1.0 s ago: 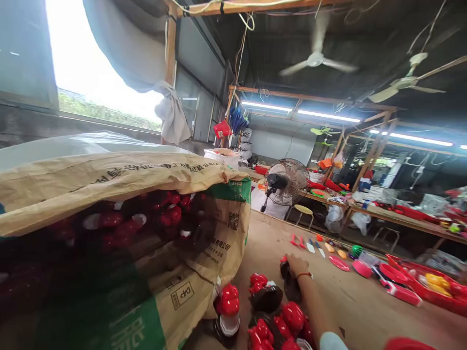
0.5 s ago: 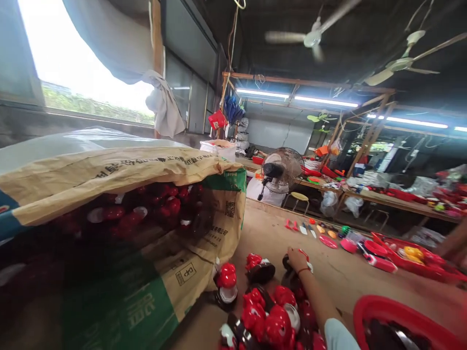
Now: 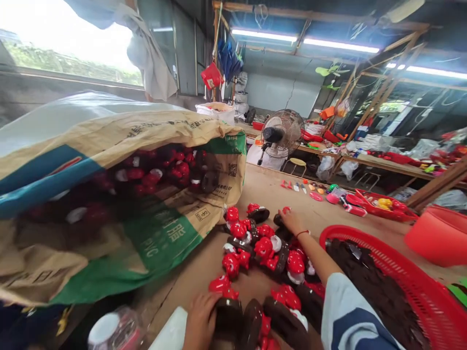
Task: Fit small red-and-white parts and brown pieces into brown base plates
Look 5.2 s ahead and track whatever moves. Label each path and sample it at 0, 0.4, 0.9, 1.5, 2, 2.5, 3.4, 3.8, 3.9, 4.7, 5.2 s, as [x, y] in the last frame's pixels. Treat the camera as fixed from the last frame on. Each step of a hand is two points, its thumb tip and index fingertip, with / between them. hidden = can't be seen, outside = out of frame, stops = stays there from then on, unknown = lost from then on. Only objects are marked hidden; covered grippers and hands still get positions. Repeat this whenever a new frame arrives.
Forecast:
red figurine on brown base: [285, 220] [308, 270] outside outside outside outside outside stops
red figurine on brown base: [225, 303] [228, 343] outside outside outside outside outside outside outside outside outside
red figurine on brown base: hidden [327, 315] [327, 315] [327, 315] [327, 315] [327, 315] [327, 315] [327, 315] [327, 315] [319, 314] outside
left hand: [214, 310]/[224, 299] [210, 325]/[215, 314] unknown
right hand: [281, 218]/[281, 213] [315, 246]/[313, 240] outside outside outside outside outside outside outside [319, 294]/[318, 288] [280, 335]/[270, 322]

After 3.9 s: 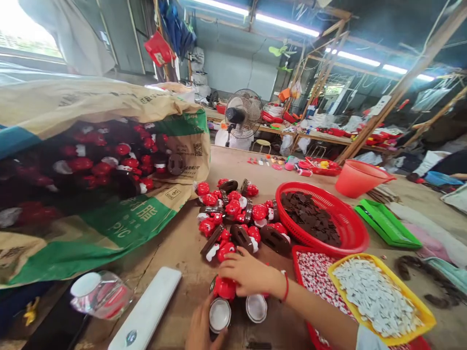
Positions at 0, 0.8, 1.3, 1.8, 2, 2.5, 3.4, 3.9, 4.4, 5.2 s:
red figurine on brown base: [222, 301] [251, 292] [262, 292] stops
red figurine on brown base: [276, 239] [271, 241] [233, 268] [194, 308] [196, 313] [228, 314] [229, 313] [230, 300] stops
red figurine on brown base: [245, 238] [245, 238] [245, 238] [245, 238] [245, 238] [245, 238] [236, 238] [187, 305] [195, 299] [195, 299]
red figurine on brown base: [218, 246] [218, 246] [218, 246] [218, 246] [218, 246] [218, 246] [218, 246] [218, 246] [213, 250] [229, 228]
left hand: [217, 324]/[212, 297] [245, 327]/[249, 295] [214, 316]/[208, 289] [193, 323]/[182, 295] [187, 325]/[184, 298] [212, 338]/[222, 302] [215, 294]/[212, 271] [185, 336]/[182, 299] [192, 264]/[199, 250] [214, 236]/[219, 228]
right hand: [232, 292]/[220, 281] [271, 229]/[271, 226] [237, 251]/[232, 248] [190, 338]/[185, 307] [207, 333]/[195, 298] [232, 317]/[222, 292] [240, 242]/[234, 220] [193, 301]/[195, 272] [220, 262]/[218, 247] [243, 228]/[235, 212]

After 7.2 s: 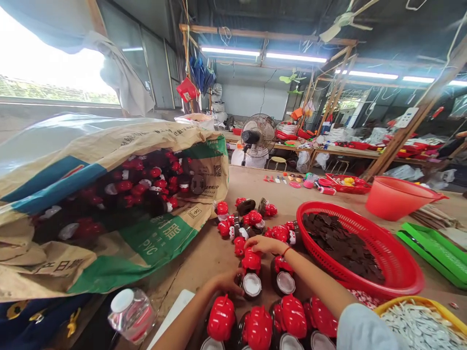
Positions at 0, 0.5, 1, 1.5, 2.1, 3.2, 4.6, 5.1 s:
red figurine on brown base: [251, 272] [260, 271] [261, 275] stops
red figurine on brown base: [241, 243] [241, 243] [241, 243] [223, 253] hidden [232, 267] stops
red figurine on brown base: [228, 228] [228, 228] [228, 228] [228, 228] [228, 228] [226, 227] [200, 259] [198, 249]
red figurine on brown base: [253, 221] [253, 221] [253, 221] [253, 221] [253, 221] [253, 221] [248, 223] [236, 215]
left hand: [244, 289]/[244, 282] [249, 290]/[253, 277] [236, 258]/[235, 254] [221, 255]/[228, 241] unknown
right hand: [255, 250]/[244, 251] [254, 236]/[250, 230] [247, 224]/[246, 218] [231, 240]/[229, 227] [241, 256]/[233, 249] [230, 225]/[232, 221] [252, 224]/[249, 213] [241, 213]/[244, 202]

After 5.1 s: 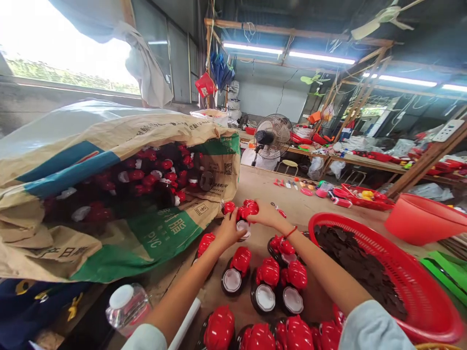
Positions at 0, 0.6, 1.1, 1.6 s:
red figurine on brown base: [246, 218] [256, 234] [252, 238] [254, 240]
red figurine on brown base: [228, 209] [228, 209] [228, 209] [241, 220]
left hand: [243, 230]/[237, 207] [227, 222]/[227, 220] [237, 220]/[236, 217] [241, 223]/[239, 219]
right hand: [250, 217]/[255, 205] [255, 219]/[260, 216] [256, 223]/[259, 223] [246, 206]/[248, 198]

